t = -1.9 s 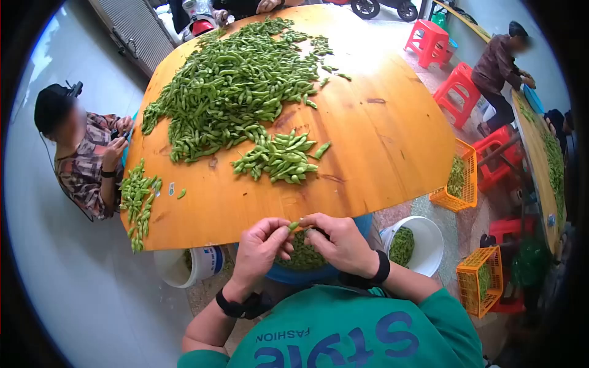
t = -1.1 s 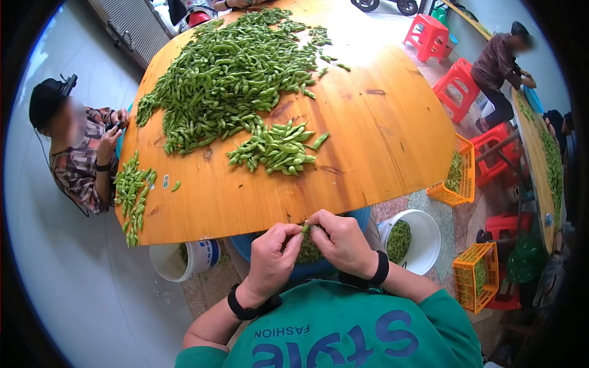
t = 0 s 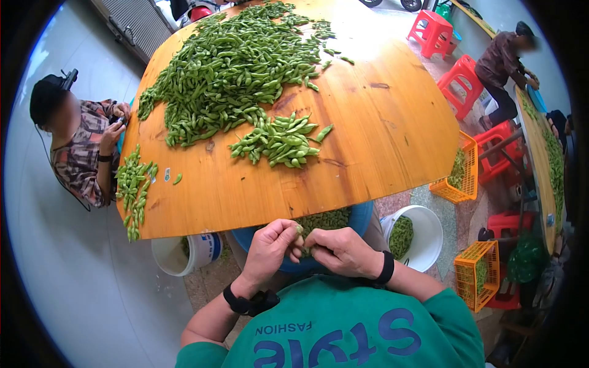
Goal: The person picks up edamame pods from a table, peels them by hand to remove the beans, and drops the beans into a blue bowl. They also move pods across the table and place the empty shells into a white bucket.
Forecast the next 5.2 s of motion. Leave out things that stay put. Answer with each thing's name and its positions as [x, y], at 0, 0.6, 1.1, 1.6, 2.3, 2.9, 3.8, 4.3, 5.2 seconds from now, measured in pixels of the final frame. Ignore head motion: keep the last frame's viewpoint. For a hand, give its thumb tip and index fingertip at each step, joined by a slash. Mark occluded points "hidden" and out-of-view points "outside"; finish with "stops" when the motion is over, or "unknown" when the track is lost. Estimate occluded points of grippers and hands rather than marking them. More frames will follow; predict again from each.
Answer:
green edamame pod: [301, 233] [313, 236] [312, 235] [320, 240] [311, 239] [312, 237] [314, 240] [313, 245] [312, 246]
left hand: [293, 227]/[301, 230] [307, 234]/[310, 236] [307, 232]/[309, 235] [316, 234]/[321, 238] [305, 237]/[313, 239] [307, 240]/[313, 242] [313, 247]/[310, 246] [309, 245]/[313, 248] [307, 243]/[309, 245]
right hand: [317, 248]/[313, 244] [391, 243]/[395, 242] [363, 232]/[360, 226] [326, 235]/[325, 232] [316, 230]/[315, 234] [316, 234]/[317, 236] [316, 238]/[316, 231] [316, 239]/[318, 231] [316, 246]/[315, 242]

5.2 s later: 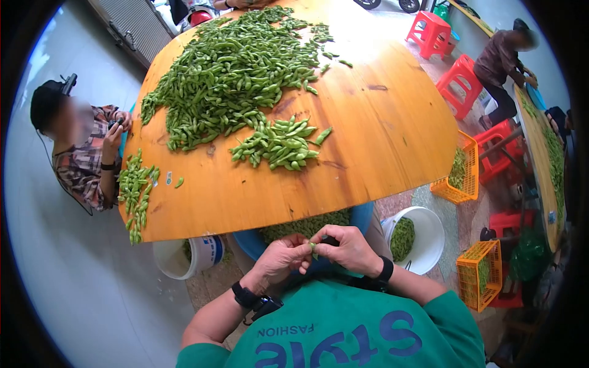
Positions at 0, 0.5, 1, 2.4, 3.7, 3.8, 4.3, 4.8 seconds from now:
green edamame pod: hidden hidden hidden [307, 222] [310, 238] [309, 236] [303, 239] [303, 242]
left hand: [308, 244]/[310, 247] [309, 247]/[310, 245] [286, 184]/[283, 158] [302, 227]/[300, 225] [307, 239]/[305, 235] [306, 241]/[304, 236] [295, 231]/[303, 239] [293, 231]/[305, 239]
right hand: [316, 247]/[315, 244] [316, 253]/[319, 251] [417, 240]/[420, 229] [319, 227]/[317, 218] [319, 237]/[317, 236] [318, 238]/[316, 236] [314, 243]/[312, 240] [308, 243]/[309, 237]

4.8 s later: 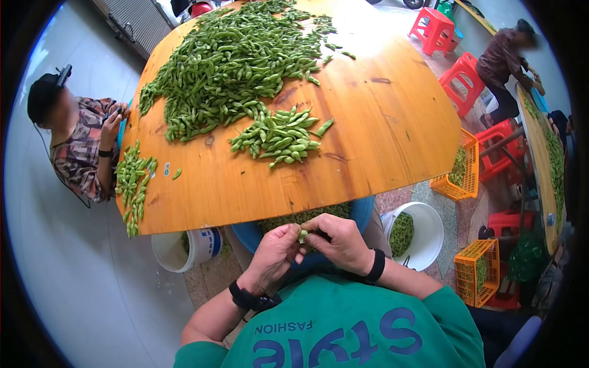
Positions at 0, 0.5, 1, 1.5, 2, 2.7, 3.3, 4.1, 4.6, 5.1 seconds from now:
green edamame pod: hidden hidden hidden hidden [290, 185] [312, 214] [311, 227] [306, 233] [313, 233] hidden
left hand: [293, 224]/[305, 232] [302, 233]/[307, 229] [290, 207]/[289, 199] [282, 167]/[283, 155] [287, 186]/[292, 184] [309, 220]/[309, 217] [309, 233]/[302, 228] [296, 227]/[302, 233] [307, 230]/[309, 235] [275, 188]/[268, 180]
right hand: [308, 236]/[309, 230] [318, 235]/[322, 235] [408, 230]/[413, 226] [351, 236]/[346, 232] [323, 213]/[318, 206] [318, 218]/[319, 212] [318, 226]/[320, 224] [315, 241]/[318, 232] [320, 240]/[326, 233] [409, 233]/[417, 221]

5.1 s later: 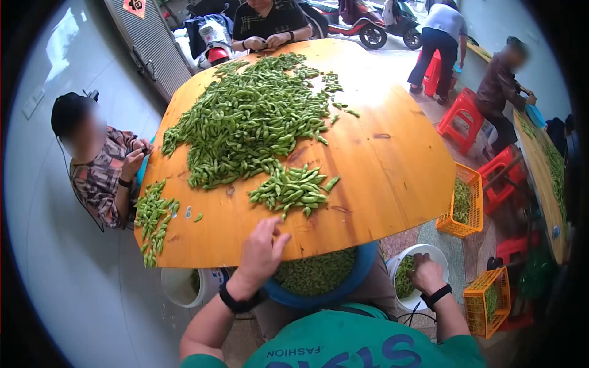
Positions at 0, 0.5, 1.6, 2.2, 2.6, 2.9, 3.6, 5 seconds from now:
green edamame pod: [285, 212] [290, 224] [319, 274] [314, 274] [316, 276] [314, 275] hidden [322, 282]
left hand: [288, 235]/[283, 229] [288, 223]/[286, 223] [315, 275]/[314, 275] [314, 279]/[314, 276] [312, 274]/[319, 278] [310, 271]/[316, 279] [311, 274]/[320, 280] [311, 278]/[311, 275]
right hand: [410, 272]/[418, 260] [342, 269]/[337, 262] [328, 270]/[327, 266] [327, 272]/[325, 273] [323, 275]/[325, 278] [323, 277]/[320, 271] [315, 279]/[322, 275] [326, 278]/[325, 273]

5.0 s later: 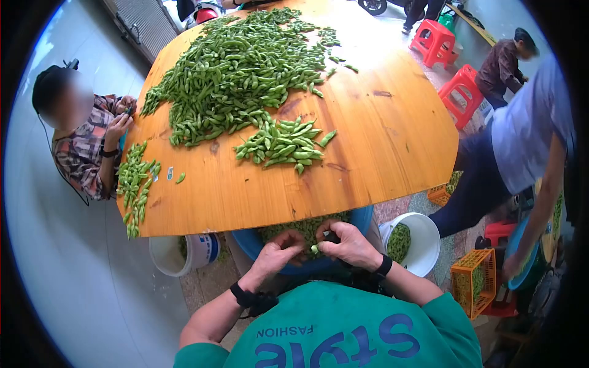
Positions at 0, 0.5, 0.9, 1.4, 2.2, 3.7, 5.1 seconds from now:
left hand: [303, 244]/[303, 241] [303, 244]/[311, 241] [312, 250]/[309, 243] [312, 254]/[310, 249] [312, 242]/[311, 236] [316, 248]/[310, 241] [312, 248]/[315, 235]
right hand: [320, 245]/[318, 238] [321, 244]/[321, 237] [318, 243]/[316, 239] [319, 245]/[318, 251] [321, 237]/[320, 236] [322, 233]/[318, 239] [329, 241]/[328, 239]

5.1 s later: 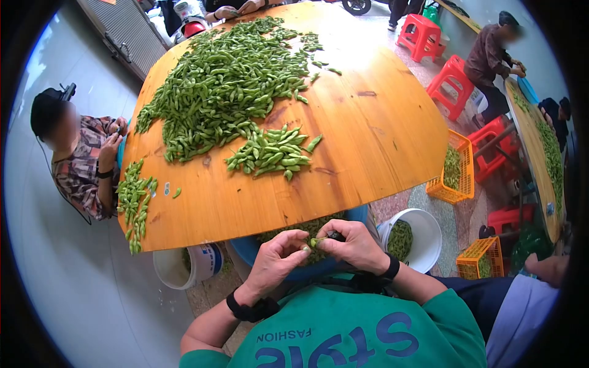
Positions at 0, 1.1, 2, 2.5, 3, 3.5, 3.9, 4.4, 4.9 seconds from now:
green edamame pod: [288, 175] [285, 178] [287, 204] [303, 219] [307, 219] [310, 225] [308, 236] [308, 231] [307, 229]
left hand: [305, 251]/[308, 239] [284, 183]/[279, 170] [285, 203]/[287, 199] [302, 224]/[297, 220] [306, 224]/[301, 221] [306, 229]/[302, 226] [304, 237]/[302, 234] [302, 231]/[304, 227] [305, 233]/[307, 229]
right hand: [321, 243]/[320, 241] [339, 254]/[333, 248] [316, 228]/[317, 217] [313, 226]/[310, 214] [317, 228]/[315, 214] [317, 229]/[319, 223] [319, 233]/[313, 232] stops

